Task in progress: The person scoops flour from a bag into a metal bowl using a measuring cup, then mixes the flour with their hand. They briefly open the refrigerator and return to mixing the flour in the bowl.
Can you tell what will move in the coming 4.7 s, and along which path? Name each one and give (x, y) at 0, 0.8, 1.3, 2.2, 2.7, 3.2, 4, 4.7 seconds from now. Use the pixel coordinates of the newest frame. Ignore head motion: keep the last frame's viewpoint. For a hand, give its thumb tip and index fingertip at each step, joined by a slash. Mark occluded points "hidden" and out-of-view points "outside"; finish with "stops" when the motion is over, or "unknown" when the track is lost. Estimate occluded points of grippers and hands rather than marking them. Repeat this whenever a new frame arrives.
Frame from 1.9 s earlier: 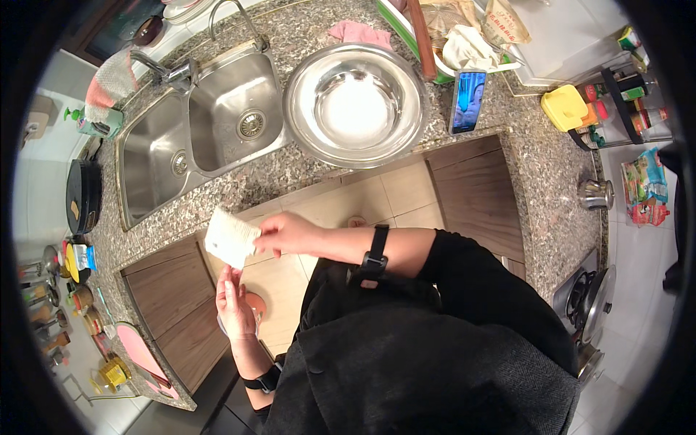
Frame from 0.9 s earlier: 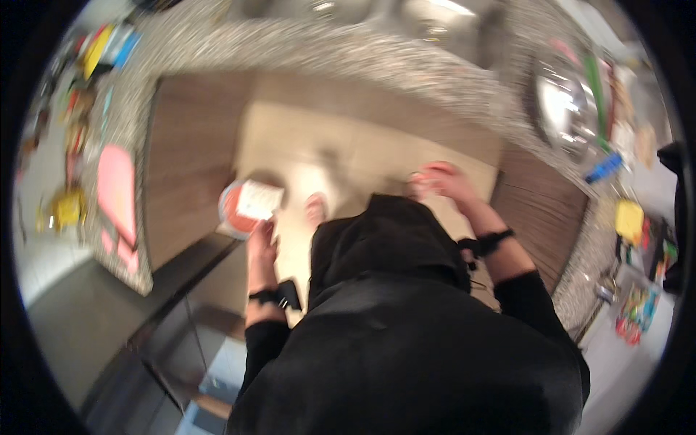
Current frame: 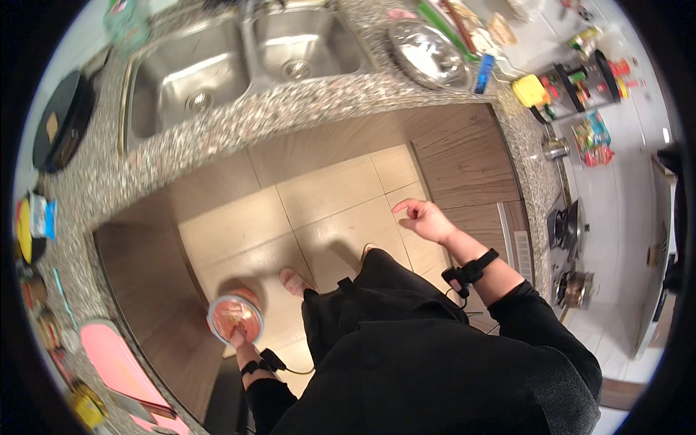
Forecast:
left hand: (238, 319)/(237, 321) (252, 208)/(237, 204) (262, 196)/(246, 194) (271, 177)/(257, 174) (277, 162)/(263, 159) (278, 164)/(264, 160) (281, 163)/(268, 160) (284, 168)/(271, 164)
right hand: (402, 224)/(396, 214) (440, 67)/(426, 64) (428, 72)/(416, 70) (430, 76)/(416, 74) (422, 71)/(406, 69) (422, 74)/(408, 72) (416, 62)/(412, 66) (434, 77)/(422, 75)

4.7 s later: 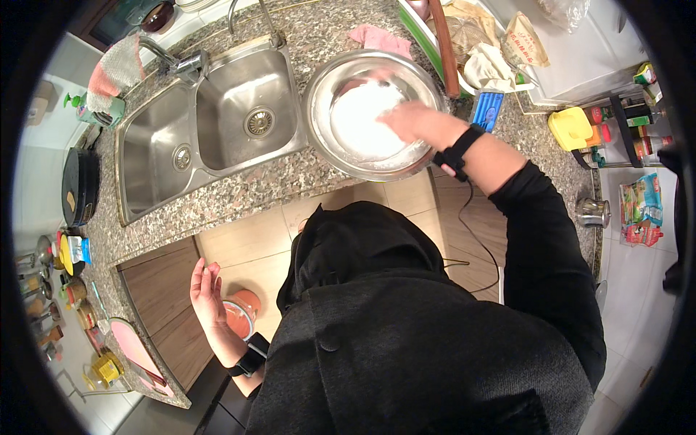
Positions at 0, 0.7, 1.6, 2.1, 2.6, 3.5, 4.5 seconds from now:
wood-grain cabinet door with white inner face: (159, 276) (159, 276) (159, 276) (159, 276) (159, 276) (161, 281) (172, 252)
left hand: (205, 271)/(202, 260) (210, 284)/(206, 273) (215, 287)/(211, 278) (226, 293)/(222, 285) (199, 303)/(197, 297) (158, 325)/(154, 323) (183, 268)/(189, 267)
right hand: (397, 134)/(385, 128) (382, 122)/(377, 122) (380, 122)/(384, 118) (395, 132)/(377, 110) (403, 108)/(393, 84) (244, 119)/(215, 83) (418, 144)/(410, 104)

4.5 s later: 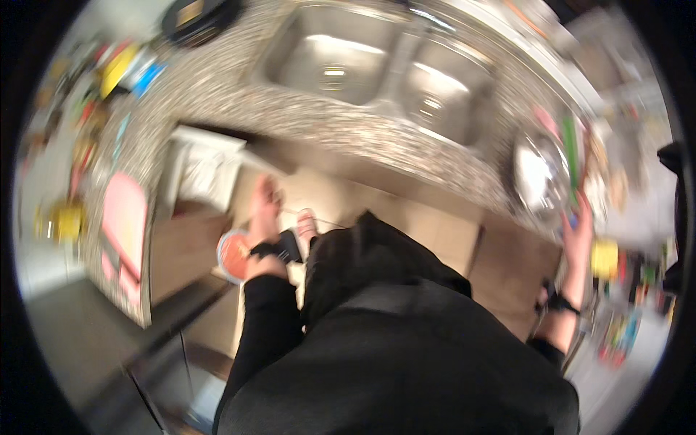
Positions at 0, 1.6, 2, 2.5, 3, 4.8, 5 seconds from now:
large stainless steel bowl: (541, 176) (537, 176) (564, 161) (433, 154) (214, 217) (236, 290) (231, 292)
wood-grain cabinet door with white inner face: (245, 150) (244, 136) stops
left hand: (261, 175)/(266, 177) (226, 245)/(229, 238) (235, 230)/(240, 224) (276, 241)/(290, 219) (202, 282)/(206, 269) (256, 323)/(257, 319) (250, 324)/(252, 320)
right hand: (566, 215)/(577, 193) (546, 219)/(546, 221) (570, 218)/(574, 216) (503, 210)/(510, 190) (261, 228)/(267, 192) (91, 170)/(93, 162) (102, 186)/(105, 177)

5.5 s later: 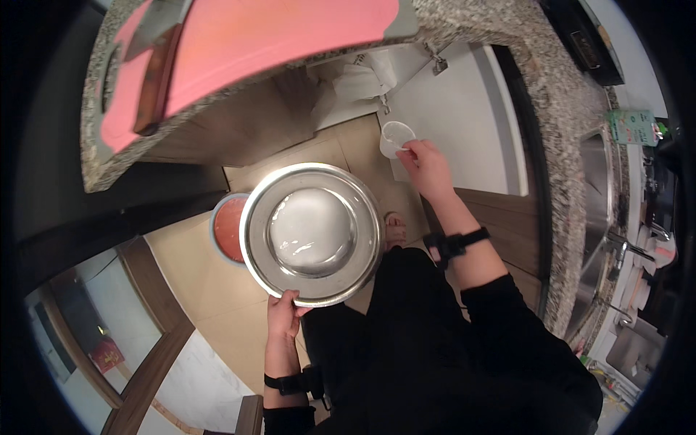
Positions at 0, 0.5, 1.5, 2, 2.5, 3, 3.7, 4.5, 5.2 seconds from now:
large stainless steel bowl: (311, 234) (334, 191) (350, 150) (351, 146) (348, 152) (346, 154) (353, 143) (353, 135) (355, 143)
clear plastic measuring cup: (396, 139) (366, 112) (353, 76) hidden hidden hidden (357, 78) (349, 132) (353, 135)
left hand: (295, 291)/(291, 279) (319, 228)/(318, 223) (338, 178)/(337, 174) (339, 174)/(337, 170) (337, 180)/(335, 174) (338, 182)/(335, 176) (342, 167)/(341, 160) stops
right hand: (402, 154)/(407, 147) (364, 107)/(371, 103) (358, 75)/(359, 71) (349, 69)/(350, 65) (337, 69)/(337, 67) (339, 68)/(336, 63) (363, 82)/(364, 77) (358, 123)/(360, 125) (368, 123)/(368, 132)

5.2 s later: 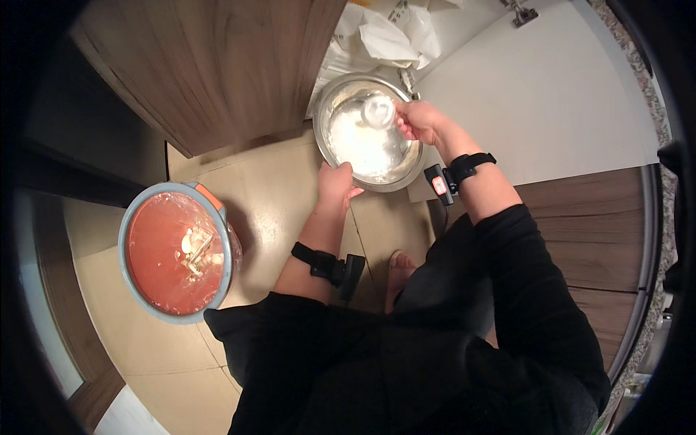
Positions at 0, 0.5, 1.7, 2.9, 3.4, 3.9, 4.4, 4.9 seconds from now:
large stainless steel bowl: (371, 133) (375, 135) (363, 131) (354, 147) (355, 147) (356, 146) (355, 146) (356, 139)
clear plastic measuring cup: (377, 110) (370, 115) (396, 35) hidden hidden hidden hidden hidden
left hand: (349, 166)/(343, 154) (348, 168)/(346, 155) (339, 166)/(338, 155) (334, 181)/(331, 173) (336, 180)/(332, 172) (336, 179)/(334, 173) (337, 182)/(332, 173) (336, 176)/(330, 165)
right hand: (394, 103)/(394, 115) (378, 107)/(391, 119) (403, 39)/(409, 40) (351, 37)/(349, 33) (351, 45)/(349, 33) (350, 43)/(349, 34) (348, 37)/(348, 30) (372, 40)/(374, 40)

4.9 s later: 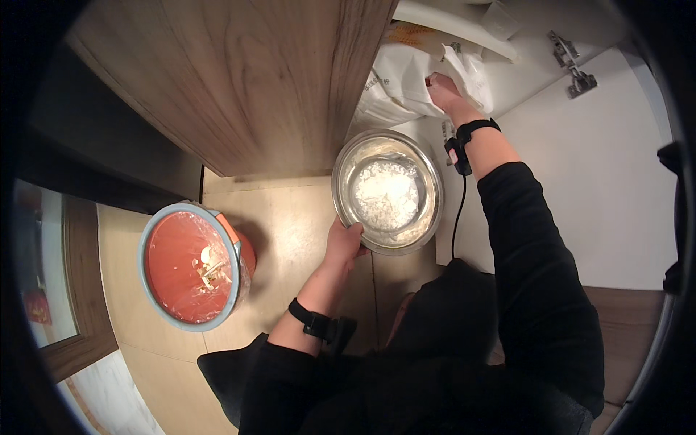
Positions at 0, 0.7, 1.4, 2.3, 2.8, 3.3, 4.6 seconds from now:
large stainless steel bowl: (388, 191) (394, 177) (397, 172) (397, 179) (396, 181) stops
clear plastic measuring cup: hidden (434, 93) (435, 104) (406, 172) (400, 193) (401, 153) hidden
left hand: (360, 227)/(358, 213) (368, 210)/(366, 194) (372, 202)/(371, 191) (371, 211)/(369, 197) (369, 215)/(368, 199) (369, 213)/(368, 198) (372, 219)/(365, 203)
right hand: (421, 85)/(423, 84) (433, 104)/(442, 92) (443, 126)/(451, 116) (423, 157)/(420, 173) (410, 170)/(413, 183) (415, 170)/(424, 159) (426, 88)/(428, 86)

